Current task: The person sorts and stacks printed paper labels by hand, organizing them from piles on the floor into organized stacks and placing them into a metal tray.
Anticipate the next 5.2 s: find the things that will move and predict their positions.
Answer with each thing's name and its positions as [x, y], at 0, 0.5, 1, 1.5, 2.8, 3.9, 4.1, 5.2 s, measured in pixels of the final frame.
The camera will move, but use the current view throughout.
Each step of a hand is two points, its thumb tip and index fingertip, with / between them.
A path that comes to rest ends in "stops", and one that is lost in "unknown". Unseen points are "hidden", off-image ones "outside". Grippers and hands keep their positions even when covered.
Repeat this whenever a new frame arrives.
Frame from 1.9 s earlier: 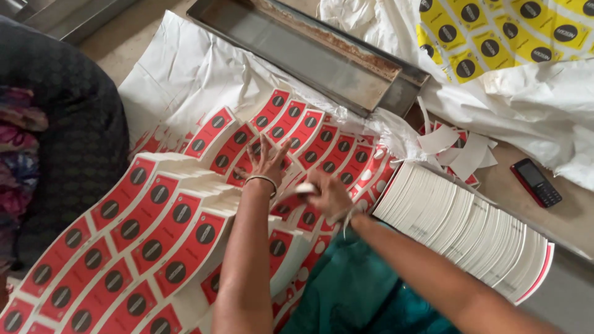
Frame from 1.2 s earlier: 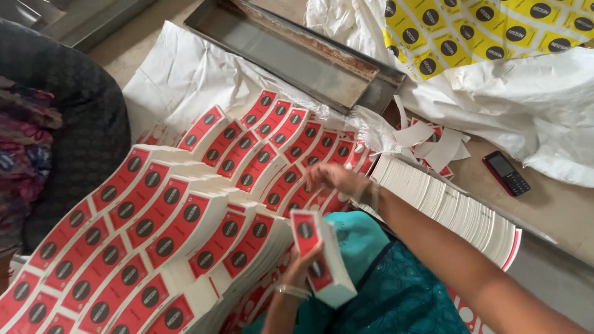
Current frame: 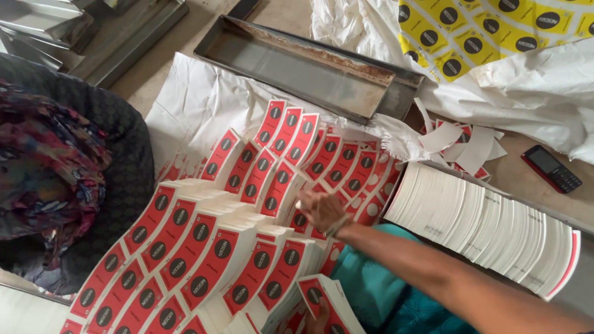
stack of red paper labels: [327, 308] [340, 302] outside outside [584, 276] outside outside [578, 285]
stack of red paper labels: [302, 212] [392, 243] hidden hidden hidden hidden hidden hidden
long row of stacked labels: [483, 227] [483, 227] [483, 227] [483, 227] [483, 227] [483, 227] [483, 227] [447, 207]
left hand: [315, 287]/[321, 281] [319, 277]/[329, 267] outside/[446, 315] [446, 294]/[443, 256] [420, 291]/[421, 273] [510, 299]/[502, 271] [505, 294]/[493, 272] [492, 266]/[507, 269]
right hand: [301, 206]/[303, 201] [402, 220]/[397, 210] outside/[438, 287] outside [577, 273]/[574, 252] [593, 318]/outside outside [566, 298]/outside

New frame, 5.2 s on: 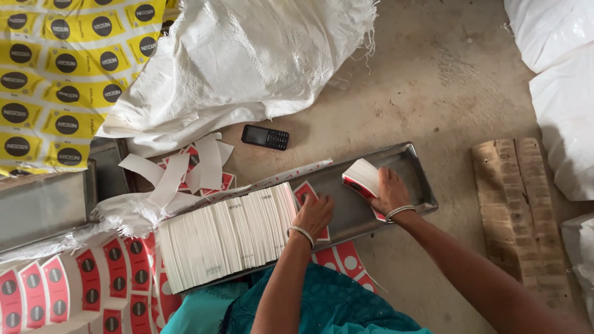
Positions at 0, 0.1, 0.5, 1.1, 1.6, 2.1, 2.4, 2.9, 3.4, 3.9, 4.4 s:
stack of red paper labels: [368, 186] [367, 185] [369, 188] [316, 200] [311, 208] [310, 207] [310, 208] hidden hidden hidden hidden
long row of stacked labels: [232, 236] [230, 235] [231, 237] [228, 235] [238, 231] [245, 232] [244, 236] [242, 238] [246, 237] [239, 237] [254, 228]
left hand: [319, 218]/[329, 211] [319, 219]/[327, 212] [322, 232]/[321, 223] [305, 243]/[303, 228] [317, 250]/[303, 209] [308, 243]/[298, 209] [300, 260]/[297, 214] [296, 247]/[295, 221] [292, 247]/[281, 215] [278, 247]/[280, 223] [196, 235]/[175, 235]
right hand: [369, 199]/[380, 176] [369, 200]/[380, 177] [369, 201]/[382, 177] [315, 213]/[333, 191] [315, 211]/[323, 199] [316, 239]/[322, 195] [316, 245]/[325, 199] [308, 251]/[327, 202] [310, 246]/[333, 196] [304, 240]/[323, 192] [318, 198]/[330, 194]

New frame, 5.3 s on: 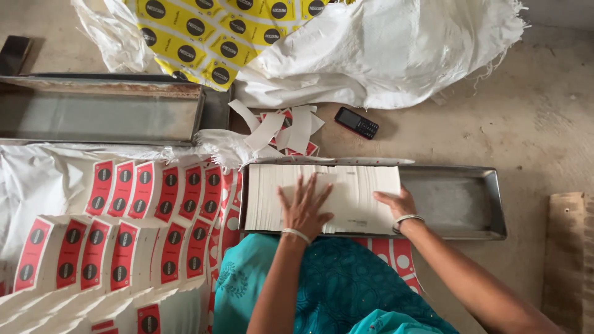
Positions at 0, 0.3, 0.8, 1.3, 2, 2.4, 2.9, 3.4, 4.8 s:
long row of stacked labels: [322, 199] [316, 199] [306, 199] [306, 198] [315, 197] [305, 176] stops
left hand: [329, 212]/[326, 179] [319, 214]/[316, 185] [324, 236]/[333, 204] [315, 241]/[330, 205] [314, 232]/[312, 188] [299, 257]/[284, 239] outside/[263, 330] [110, 232]/[111, 213] [137, 246]/[122, 206]
right hand: [374, 195]/[379, 184] [378, 193]/[393, 181] [364, 234]/[391, 198] [356, 238]/[381, 195] [348, 237]/[353, 205] [358, 225]/[365, 199] [193, 219]/[194, 208] [153, 227]/[160, 209] [147, 254]/[152, 230]

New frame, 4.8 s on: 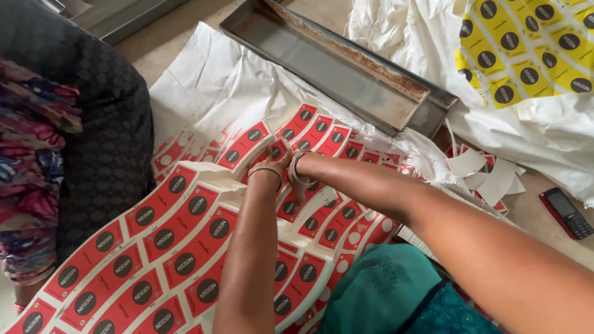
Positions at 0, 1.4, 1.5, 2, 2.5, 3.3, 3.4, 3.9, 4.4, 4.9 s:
stack of red paper labels: [297, 197] outside outside outside outside outside outside outside outside outside
single red and white label: hidden hidden hidden hidden hidden hidden hidden hidden [382, 229] [535, 196]
left hand: [283, 186]/[292, 148] [303, 169]/[318, 133] [339, 192]/[356, 157] outside/[366, 296] outside outside outside outside [375, 246]/[364, 235] [440, 265]/[437, 249]
right hand: [290, 199]/[299, 181] outside outside outside outside outside outside outside outside outside

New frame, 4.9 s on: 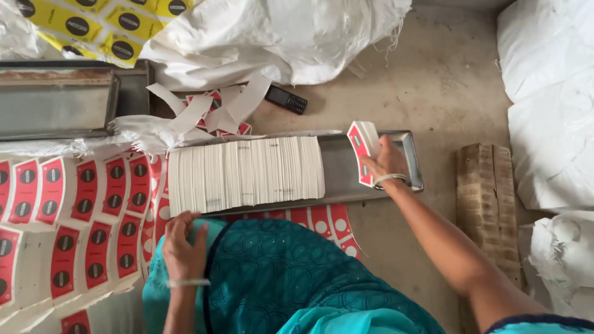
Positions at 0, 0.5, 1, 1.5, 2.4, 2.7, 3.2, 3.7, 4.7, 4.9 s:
stack of red paper labels: [366, 154] [336, 167] [347, 166] hidden hidden hidden hidden hidden hidden hidden
stack of red paper labels: [24, 191] [24, 191] [24, 191] [24, 191] outside outside outside outside outside outside
left hand: [204, 222]/[195, 212] [219, 229]/[221, 223] [226, 227]/[230, 221] [225, 251]/[224, 244] [21, 236]/[21, 212] [35, 234]/[31, 209] [41, 227]/[12, 188] outside outside outside
right hand: [361, 159]/[380, 144] [338, 191]/[352, 165] [331, 198]/[358, 165] [323, 160]/[330, 149] [37, 243]/[43, 217] [11, 280]/[15, 269] [124, 197]/[119, 178] outside outside outside

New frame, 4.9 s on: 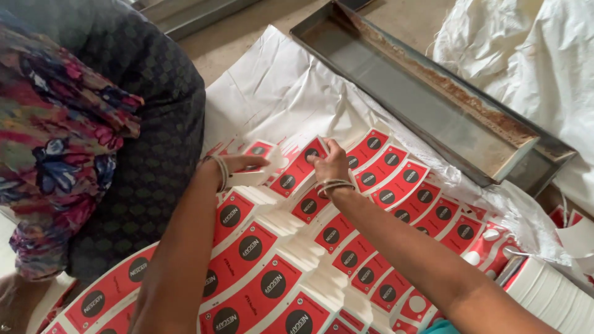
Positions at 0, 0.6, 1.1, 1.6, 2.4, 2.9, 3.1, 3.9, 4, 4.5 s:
stack of red paper labels: [254, 161] [250, 162] [239, 158] [245, 147] outside outside outside outside outside outside
stack of red paper labels: [300, 169] [279, 162] [285, 154] [297, 93] hidden hidden hidden hidden hidden hidden
left hand: [262, 158]/[256, 168] [262, 165]/[261, 173] [255, 162]/[252, 167] [262, 154]/[256, 156] [402, 263]/[417, 240] outside outside/[226, 314] outside/[191, 308] outside outside/[178, 333]
right hand: [308, 157]/[316, 141] [268, 139]/[264, 124] [285, 132]/[289, 113] [304, 93]/[309, 81] [451, 207]/[436, 172] outside outside/[234, 315] [292, 297]/[239, 256] [294, 299]/[248, 254] [284, 317]/[240, 263]

